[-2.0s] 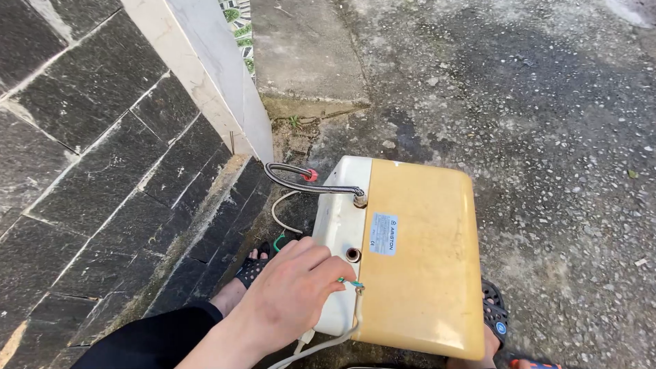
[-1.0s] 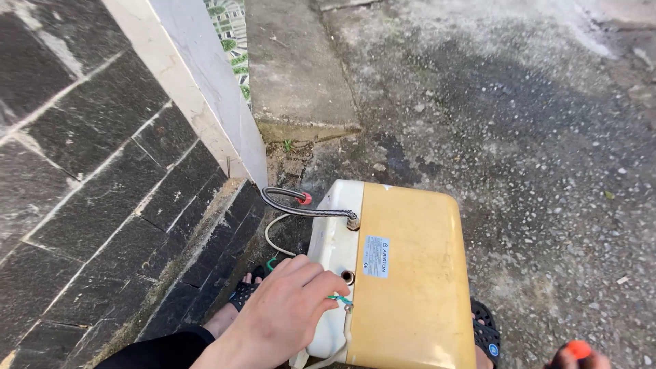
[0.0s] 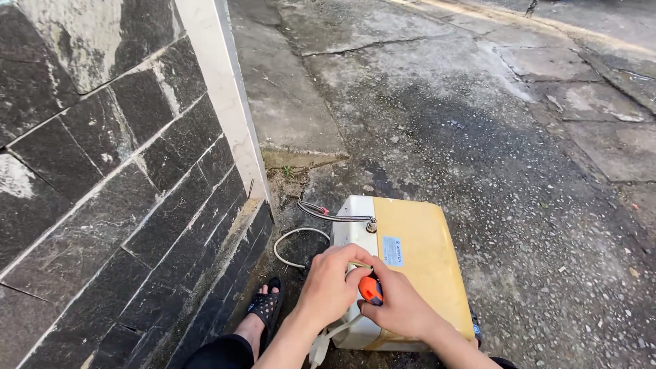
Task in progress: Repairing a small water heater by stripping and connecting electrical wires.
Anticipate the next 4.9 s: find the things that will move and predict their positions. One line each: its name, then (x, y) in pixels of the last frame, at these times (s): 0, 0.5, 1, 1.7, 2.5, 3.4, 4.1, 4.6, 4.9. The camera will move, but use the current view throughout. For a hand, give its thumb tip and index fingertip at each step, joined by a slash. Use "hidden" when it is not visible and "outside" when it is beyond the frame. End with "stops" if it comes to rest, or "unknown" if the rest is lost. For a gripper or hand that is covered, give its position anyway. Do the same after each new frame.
orange and blue screwdriver: (371, 291) (404, 307) (412, 295) (378, 292) (323, 252) (325, 249) (316, 258) (352, 232) (356, 229)
white power cord with green wire: (348, 321) (374, 296) (388, 281) (409, 253) (373, 305) (380, 301) (390, 274) (382, 296) (379, 300)
left hand: (360, 274)/(368, 265) (366, 265)/(368, 256) (364, 247)/(358, 237) (372, 321)/(368, 325) (339, 255)/(363, 254) (339, 264)/(361, 237) (289, 228)/(329, 252) (340, 222)/(362, 222) (355, 256)/(367, 219)
right hand: (368, 307)/(357, 267) (379, 262)/(373, 270) (391, 255)/(386, 260) (414, 238)/(403, 239) (377, 291)/(379, 290) (384, 283)/(385, 278) (401, 249)/(402, 252) (393, 286)/(394, 282) (390, 293)/(390, 286)

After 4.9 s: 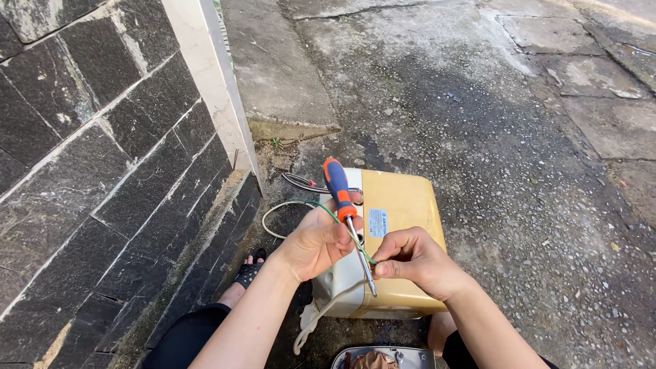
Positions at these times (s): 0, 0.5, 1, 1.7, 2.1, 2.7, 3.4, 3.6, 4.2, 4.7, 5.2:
orange and blue screwdriver: (345, 208) (333, 203) (333, 208) (344, 209) (347, 210) (355, 210) (347, 313) outside outside outside outside
white power cord with green wire: (367, 279) (375, 283) (377, 277) (380, 269) (380, 268) (379, 270) (398, 247) (404, 247) (420, 250) (355, 259) (261, 333)
left hand: (344, 235)/(357, 197) (354, 224)/(341, 200) (354, 224)/(337, 201) (361, 230)/(348, 207) (362, 229)/(347, 208) (374, 226)/(358, 213) (325, 336)/(337, 325) (341, 367)/(337, 360) outside (348, 265)/(349, 235) (306, 254)/(318, 243)
right hand: (378, 272)/(379, 265) (377, 258)/(377, 255) (375, 259)/(372, 251) (376, 254)/(377, 252) (383, 250)/(384, 248) (389, 236)/(393, 234) (417, 217)/(418, 216) (418, 214)/(419, 216) (445, 216)/(445, 209) (366, 240)/(363, 236) (343, 249)/(349, 226)

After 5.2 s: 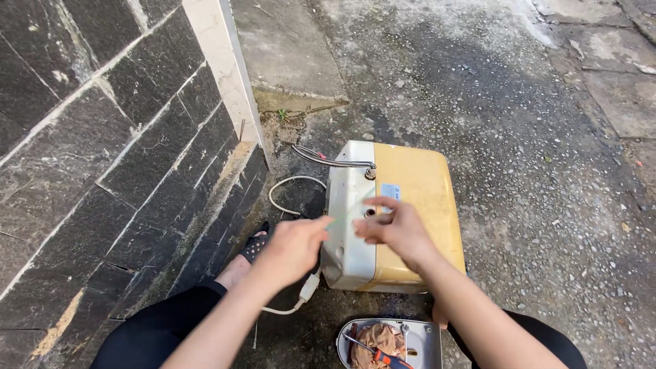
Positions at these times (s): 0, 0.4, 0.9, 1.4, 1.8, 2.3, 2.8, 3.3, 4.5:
yellow and white water heater: (395, 205) (395, 205) (395, 205) (395, 205) (395, 205) (391, 219) (394, 222) (390, 222) (385, 222)
white power cord with green wire: (277, 311) (238, 282) (199, 281) (200, 316) (225, 325) (233, 311) (270, 324) (263, 319) (273, 306)
left hand: (321, 233)/(333, 223) (269, 233)/(282, 231) (234, 229)/(244, 236) (237, 259)/(240, 272) (262, 269)/(267, 271) (265, 262)/(289, 229) (315, 247)/(322, 241) (316, 253)/(320, 254) (315, 252)/(321, 239)
right hand: (359, 229)/(364, 206) (356, 248)/(340, 214) (326, 245)/(332, 244) (324, 252)/(326, 258) (353, 252)/(353, 238) (450, 255)/(462, 247) (456, 260)/(446, 265) (451, 256)/(440, 267) (439, 265)/(425, 283)

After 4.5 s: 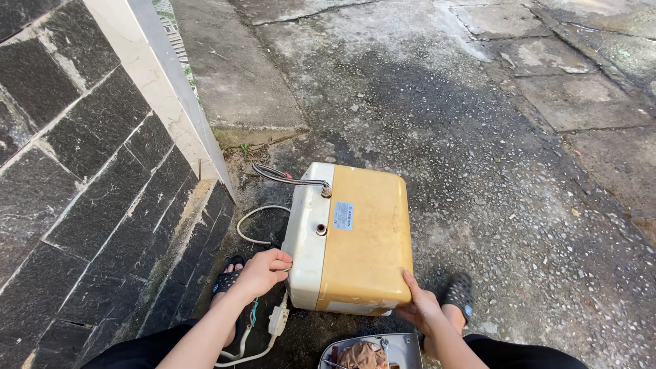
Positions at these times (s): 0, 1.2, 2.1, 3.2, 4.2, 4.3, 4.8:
white power cord with green wire: (244, 340) (244, 333) (243, 332) (277, 329) (260, 329) (257, 329) (249, 329)
left hand: (283, 277)/(289, 263) (284, 267)/(284, 267) (274, 277)/(284, 270) (282, 277)/(279, 277) (287, 277)/(284, 277) stops

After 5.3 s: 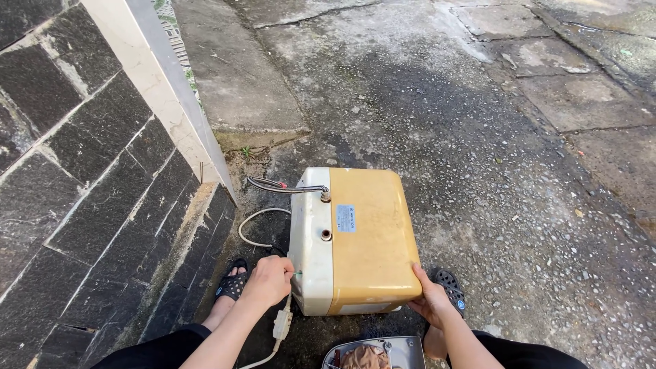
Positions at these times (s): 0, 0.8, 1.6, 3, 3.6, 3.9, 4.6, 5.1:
white power cord with green wire: (277, 340) (279, 342) (254, 333) (252, 326) (251, 329) (272, 350) (272, 347) (264, 328)
left hand: (285, 276)/(290, 277) (287, 281)/(287, 286) (295, 282)/(299, 279) (284, 278)/(283, 272) (286, 277)/(293, 279) (292, 278)/(292, 274) stops
right hand: (417, 267)/(408, 282) (417, 268)/(408, 284) (417, 268)/(408, 285) (298, 278)/(296, 270) (307, 282)/(300, 274) (302, 279)/(298, 261) (426, 256)/(426, 283) (425, 257)/(421, 282)

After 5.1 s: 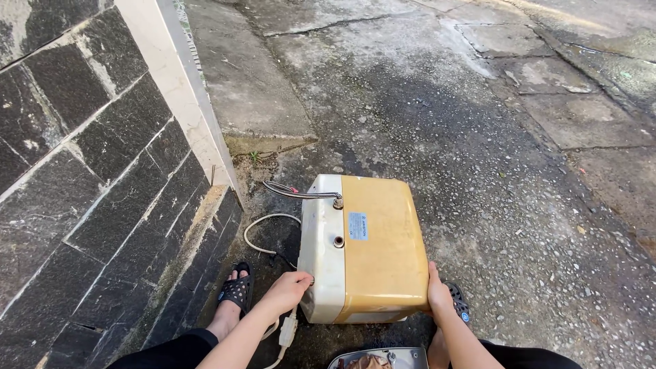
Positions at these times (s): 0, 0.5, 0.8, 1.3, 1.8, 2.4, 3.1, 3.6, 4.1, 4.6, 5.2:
white power cord with green wire: (274, 328) (285, 344) (285, 342) (274, 338) (273, 339) (287, 338) (272, 330) (272, 332) (289, 334) stops
left hand: (306, 281)/(312, 282) (308, 283)/(308, 285) (309, 283)/(310, 285) (311, 276)/(313, 286) (299, 276)/(310, 281) (312, 285)/(310, 285) (303, 293)/(307, 287) (297, 297)/(309, 287) (296, 287)/(308, 279) (298, 285)/(299, 287) (300, 294)/(305, 289)

